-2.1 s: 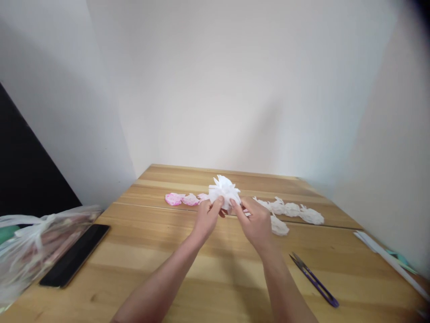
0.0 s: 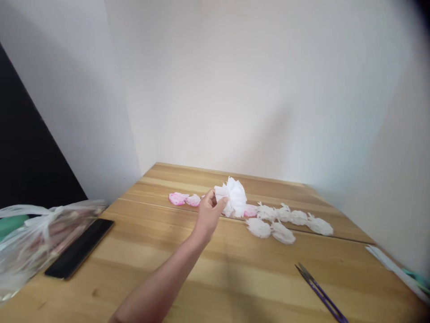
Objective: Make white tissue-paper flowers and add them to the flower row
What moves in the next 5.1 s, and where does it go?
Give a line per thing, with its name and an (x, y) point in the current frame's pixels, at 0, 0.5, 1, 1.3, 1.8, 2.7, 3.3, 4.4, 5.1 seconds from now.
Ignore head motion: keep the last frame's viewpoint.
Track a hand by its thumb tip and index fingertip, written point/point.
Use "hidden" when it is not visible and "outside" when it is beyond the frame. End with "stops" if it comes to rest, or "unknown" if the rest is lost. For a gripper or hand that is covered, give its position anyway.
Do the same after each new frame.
white tissue-paper flower: (232, 197) (233, 198) (231, 194) (234, 195) (234, 194) (236, 192) (237, 200) (240, 205) (239, 195)
left hand: (229, 196)/(226, 194) (224, 198)/(219, 187) (222, 198)/(226, 198) (224, 204)/(234, 207) (234, 204)/(233, 209) (240, 209)/(237, 207) (228, 198)/(224, 211) (231, 202)/(228, 215) (237, 206)/(234, 204)

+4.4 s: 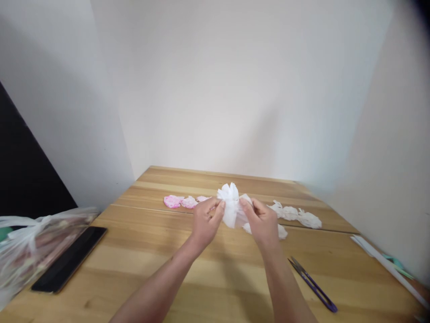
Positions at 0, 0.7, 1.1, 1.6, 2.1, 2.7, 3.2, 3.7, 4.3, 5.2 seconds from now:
white tissue-paper flower: (232, 205) (231, 195) (224, 196) (221, 194) (230, 193) (227, 192) (229, 195) (233, 195) (224, 197) (227, 202)
left hand: (223, 202)/(221, 215) (230, 206)/(227, 204) (219, 196)/(219, 195) (216, 193)/(215, 193) (226, 204)/(222, 189) (221, 198)/(216, 185) (219, 200)/(217, 187) (218, 208)/(228, 189) (219, 197)/(213, 182) (222, 199)/(216, 185)
right hand: (241, 200)/(247, 215) (237, 202)/(238, 212) (248, 200)/(236, 197) (240, 201)/(234, 194) (234, 204)/(230, 204) (233, 205)/(229, 200) (235, 204)/(231, 195) (239, 201)/(236, 196) (245, 203)/(239, 192) (238, 206)/(231, 208)

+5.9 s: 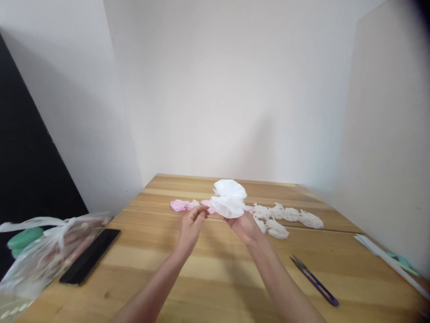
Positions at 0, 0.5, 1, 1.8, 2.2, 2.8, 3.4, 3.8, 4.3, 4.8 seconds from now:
white tissue-paper flower: (228, 198) (227, 228) (216, 255) (212, 234) (217, 251) (214, 252) (211, 246) stops
left hand: (207, 209)/(209, 208) (225, 243)/(232, 240) (217, 271)/(224, 280) (216, 242)/(213, 253) (217, 257)/(216, 255) (217, 255)/(220, 247) (214, 253)/(216, 260) (210, 252)/(213, 261) (209, 245)/(212, 257) (210, 247)/(216, 253)
right hand: (227, 203)/(224, 200) (227, 241)/(231, 239) (217, 271)/(221, 277) unknown

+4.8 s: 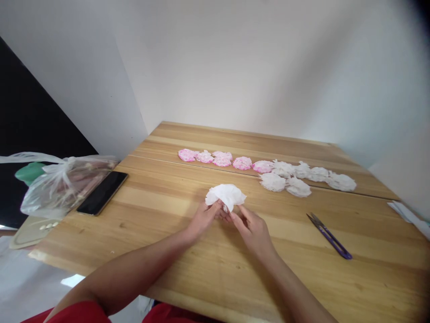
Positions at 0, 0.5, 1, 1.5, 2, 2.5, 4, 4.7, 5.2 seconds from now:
white tissue-paper flower: (226, 196) (232, 208) (237, 203) (229, 202) (239, 226) (239, 208) (244, 209) (230, 196) (222, 192)
left hand: (224, 199)/(230, 205) (229, 216)/(228, 223) (235, 214)/(234, 220) (228, 213)/(228, 220) (228, 232)/(228, 236) (235, 221)/(229, 231) (237, 219)/(237, 226) (225, 206)/(220, 213) (217, 202)/(211, 211)
right hand: (232, 214)/(232, 218) (236, 217)/(238, 212) (243, 209)/(246, 213) (236, 215)/(238, 198) (230, 229)/(231, 230) (235, 214)/(233, 212) (235, 215)/(235, 207) (250, 200)/(248, 192) (253, 198)/(245, 196)

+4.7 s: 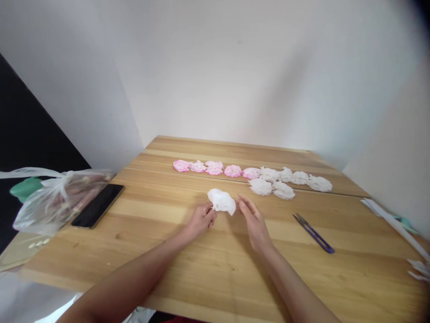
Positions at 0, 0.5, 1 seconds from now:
white tissue-paper flower: (222, 201) (214, 198) (207, 195)
left hand: (217, 211)/(214, 218) (210, 208)/(205, 216) (208, 203)/(205, 217)
right hand: (239, 203)/(237, 196) (242, 201)/(235, 200) (306, 243)/(295, 229)

